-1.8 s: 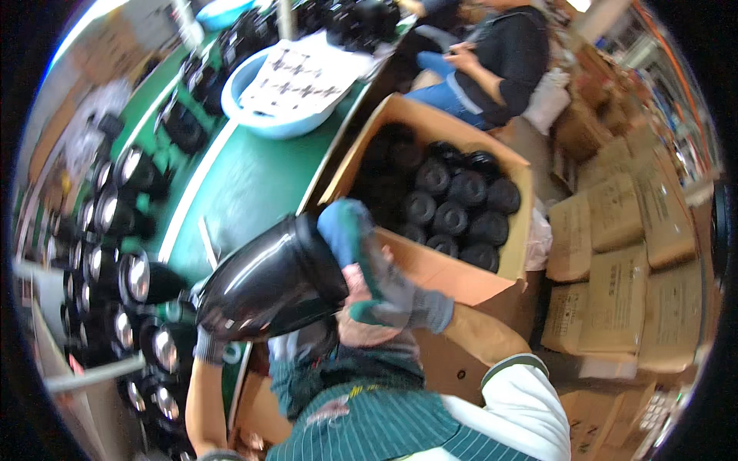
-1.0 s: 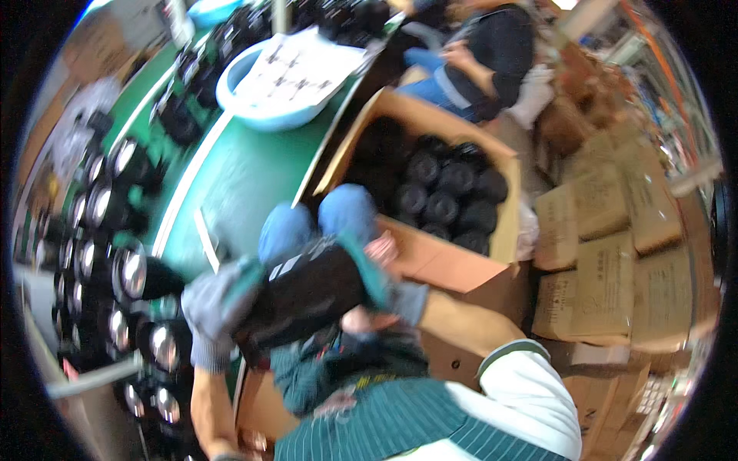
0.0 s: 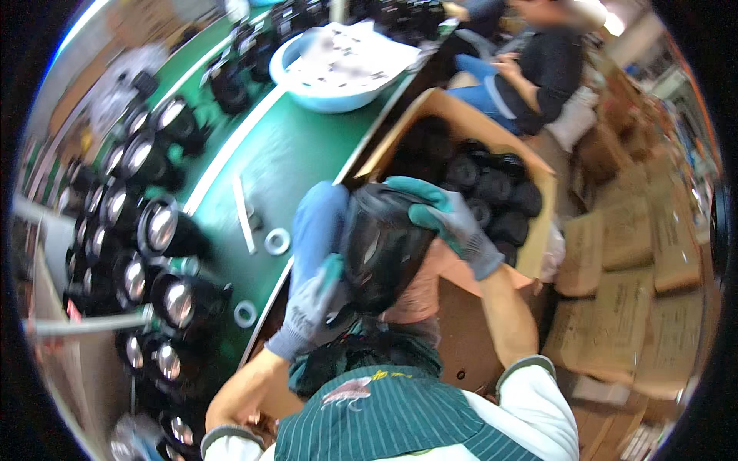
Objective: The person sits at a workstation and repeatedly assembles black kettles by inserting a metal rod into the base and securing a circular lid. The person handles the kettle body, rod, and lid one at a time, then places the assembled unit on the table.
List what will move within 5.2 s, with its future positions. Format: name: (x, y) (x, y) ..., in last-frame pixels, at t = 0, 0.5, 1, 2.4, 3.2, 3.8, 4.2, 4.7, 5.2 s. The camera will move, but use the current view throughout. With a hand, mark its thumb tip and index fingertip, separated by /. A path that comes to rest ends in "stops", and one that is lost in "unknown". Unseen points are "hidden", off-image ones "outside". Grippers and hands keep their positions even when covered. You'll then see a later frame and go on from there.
black kettle body: (381, 248) (355, 291) (369, 274) (337, 292) (337, 200) (254, 106) (240, 82) stops
black kettle body: (179, 123) (179, 123) (179, 123) (179, 123) (179, 123) (179, 123) (179, 123) (189, 122) (258, 151)
metal T-handle wrench: (244, 214) (258, 197) (357, 237) (232, 215) (244, 213) stops
round black lid: (392, 196) (353, 268) (373, 265) (339, 283) hidden hidden hidden hidden hidden
left hand: (340, 313)/(338, 271) (261, 213)/(254, 202) (367, 284)/(338, 233) (221, 233)/(219, 228) (312, 281)/(280, 240) (250, 113)/(237, 98) (243, 76)/(231, 65) (188, 136)/(185, 118) (239, 209)/(249, 172)
right hand: (406, 212)/(390, 186) (371, 284)/(378, 227) (352, 205)/(335, 206) (342, 329)/(341, 257) (406, 185)/(412, 167) (342, 139)/(315, 155) (348, 144)/(321, 157) (327, 147)/(308, 156) (285, 179)/(264, 153)

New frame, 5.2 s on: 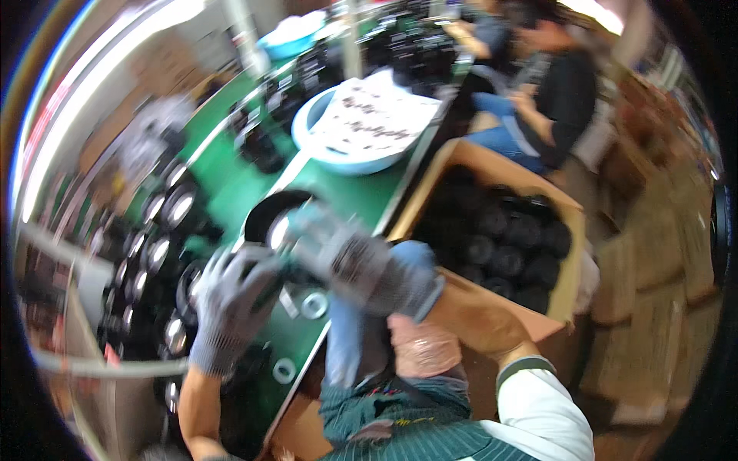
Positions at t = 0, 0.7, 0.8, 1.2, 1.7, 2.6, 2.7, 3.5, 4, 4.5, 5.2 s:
black kettle body: (283, 230) (330, 332) (313, 337) (317, 290) (325, 322) (328, 350) (333, 347) (324, 350) (326, 343) (336, 330) (356, 330)
round black lid: hidden hidden hidden hidden hidden (391, 327) (395, 321) (382, 334) (396, 323) (400, 316) (423, 292)
left hand: (271, 294)/(277, 264) (334, 325)/(335, 307) (337, 317)/(338, 300) (354, 273)/(352, 263) (346, 289)/(346, 280) (293, 340)/(295, 331) (292, 342)/(287, 329) (300, 336)/(302, 322) (294, 333)/(285, 313) (296, 329)/(293, 308) (319, 330)/(308, 309)
right hand: (311, 263)/(288, 239) (401, 402)/(394, 354) (421, 368)/(422, 318) (458, 260)/(486, 233) (456, 248)/(486, 220) (395, 380)/(377, 285) (397, 366)/(382, 291) (380, 384)/(375, 289) (410, 363)/(399, 289) (399, 331)/(395, 270) (439, 323)/(427, 289)

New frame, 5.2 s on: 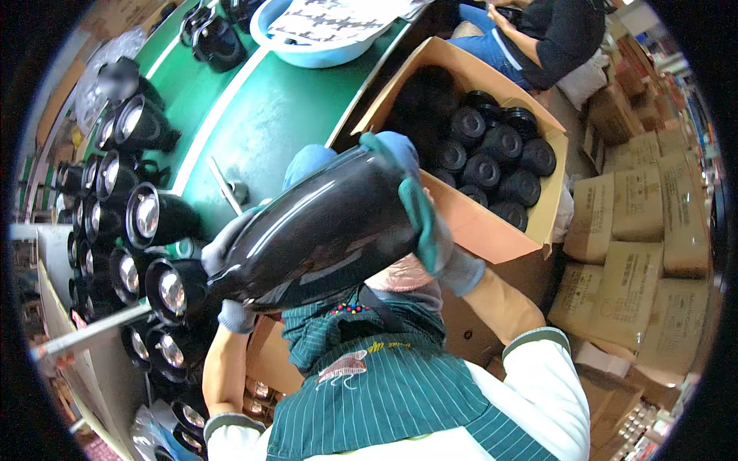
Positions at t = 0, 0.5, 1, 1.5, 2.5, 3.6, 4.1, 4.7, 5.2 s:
black kettle body: (314, 234) (342, 271) (336, 254) (336, 254) (336, 254) (255, 129) (185, 60) (182, 68) (182, 68)
black kettle body: (133, 90) (133, 90) (133, 90) (133, 90) (133, 90) (133, 90) (133, 90) (117, 122) (103, 37)
metal T-handle wrench: (227, 188) (217, 184) (344, 200) (333, 235) (340, 234) hidden (217, 193) stops
round black lid: (394, 190) (338, 243) (357, 247) (357, 247) (357, 247) hidden hidden hidden hidden
left hand: (270, 237)/(258, 212) (238, 195)/(211, 190) (325, 231)/(337, 184) (419, 267)/(377, 189) (395, 180)/(378, 189) (249, 188)/(223, 163) (191, 60)/(172, 55) (103, 129)/(100, 120) (93, 89)/(90, 70)
right hand: (415, 226)/(401, 182) (356, 279)/(324, 205) (418, 184)/(358, 162) (336, 185)/(319, 172) (323, 346)/(325, 327) (349, 99)/(313, 109) (348, 112)/(315, 130) (322, 132)/(285, 142) (283, 117)/(278, 92)

